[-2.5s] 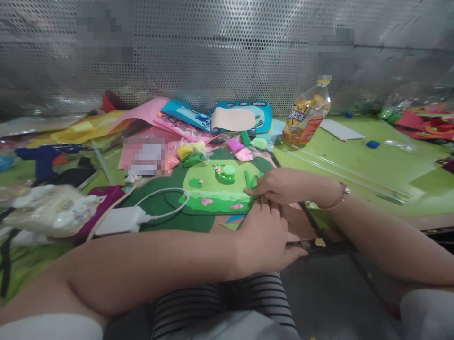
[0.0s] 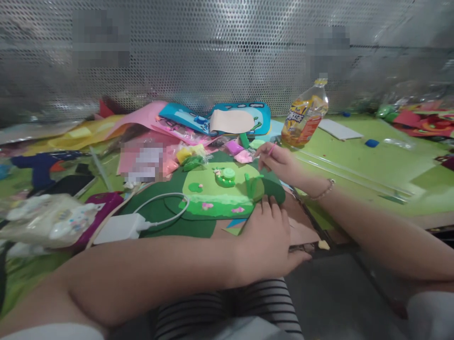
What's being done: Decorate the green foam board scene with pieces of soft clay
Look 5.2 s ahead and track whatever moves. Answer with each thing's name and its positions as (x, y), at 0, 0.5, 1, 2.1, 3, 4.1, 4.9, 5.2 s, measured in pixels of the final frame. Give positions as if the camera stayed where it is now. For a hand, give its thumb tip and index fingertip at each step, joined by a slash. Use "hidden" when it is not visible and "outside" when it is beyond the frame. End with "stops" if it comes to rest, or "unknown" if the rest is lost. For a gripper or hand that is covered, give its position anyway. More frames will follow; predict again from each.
right hand: (261, 156)/(255, 159) (269, 185)/(262, 189) (268, 181)/(256, 184) (268, 179)/(249, 180) (263, 169)/(273, 175) (248, 177)/(250, 162) (263, 172)/(252, 177) (274, 179)/(258, 182)

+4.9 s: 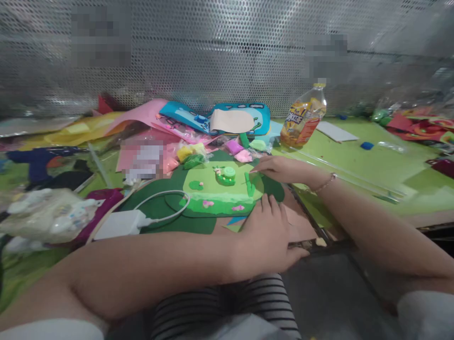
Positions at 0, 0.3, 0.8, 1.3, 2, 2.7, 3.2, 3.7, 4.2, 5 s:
right hand: (263, 172)/(252, 176) (273, 178)/(257, 181) (272, 177)/(254, 178) (274, 174)/(257, 176) (257, 183)/(244, 160) (256, 182)/(245, 157) (256, 180)/(245, 154) (262, 175)/(256, 178) (263, 165)/(260, 174) (263, 186)/(246, 190)

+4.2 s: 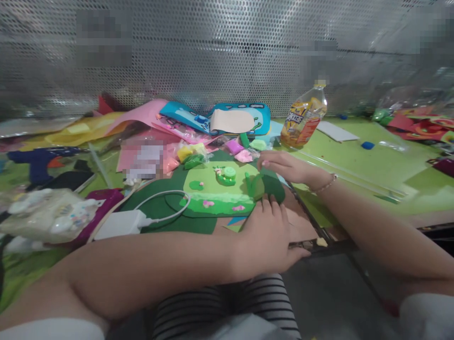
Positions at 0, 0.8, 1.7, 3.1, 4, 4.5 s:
left hand: (311, 253)/(283, 205) (309, 256)/(279, 214) (310, 254)/(277, 214) (305, 259)/(273, 204) (312, 272)/(288, 206) (311, 271)/(288, 206)
right hand: (263, 165)/(261, 174) (263, 186)/(247, 190) (254, 183)/(250, 188) (258, 181)/(249, 186) (257, 183)/(251, 189) (256, 183)/(251, 190)

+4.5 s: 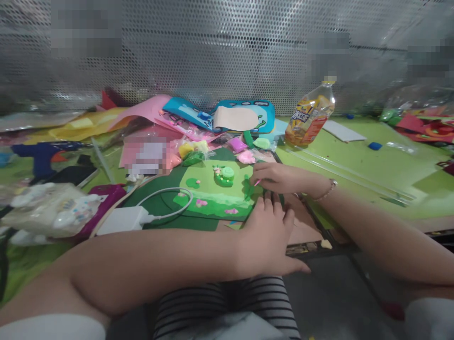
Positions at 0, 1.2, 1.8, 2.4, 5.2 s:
right hand: (259, 182)/(253, 189) (261, 180)/(253, 186) (261, 179)/(253, 185) (261, 179)/(252, 185) (270, 179)/(269, 184)

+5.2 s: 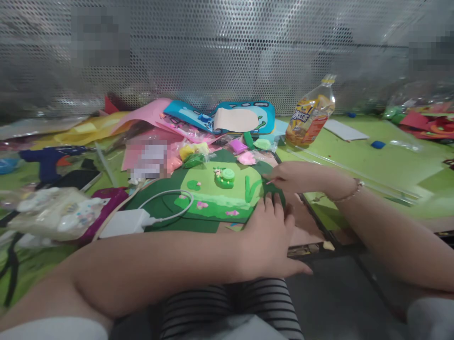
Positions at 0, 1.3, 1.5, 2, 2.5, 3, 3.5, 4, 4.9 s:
right hand: (270, 180)/(270, 185) (263, 177)/(245, 176) (261, 176)/(245, 175) (265, 178)/(248, 178) (263, 182)/(247, 179) (268, 185)/(245, 189) (267, 181)/(245, 186) (267, 179)/(246, 182) (265, 183)/(244, 185)

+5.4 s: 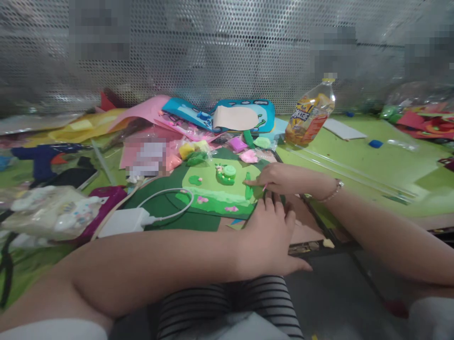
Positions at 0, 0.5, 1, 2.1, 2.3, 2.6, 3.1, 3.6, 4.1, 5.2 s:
right hand: (268, 182)/(245, 186) (268, 181)/(245, 184) (266, 180)/(244, 182) (265, 177)/(246, 174) (264, 176)/(246, 173) (264, 174)/(246, 175) (267, 180)/(244, 183) (265, 177)/(243, 178) (264, 178)/(243, 178) (258, 169)/(255, 171)

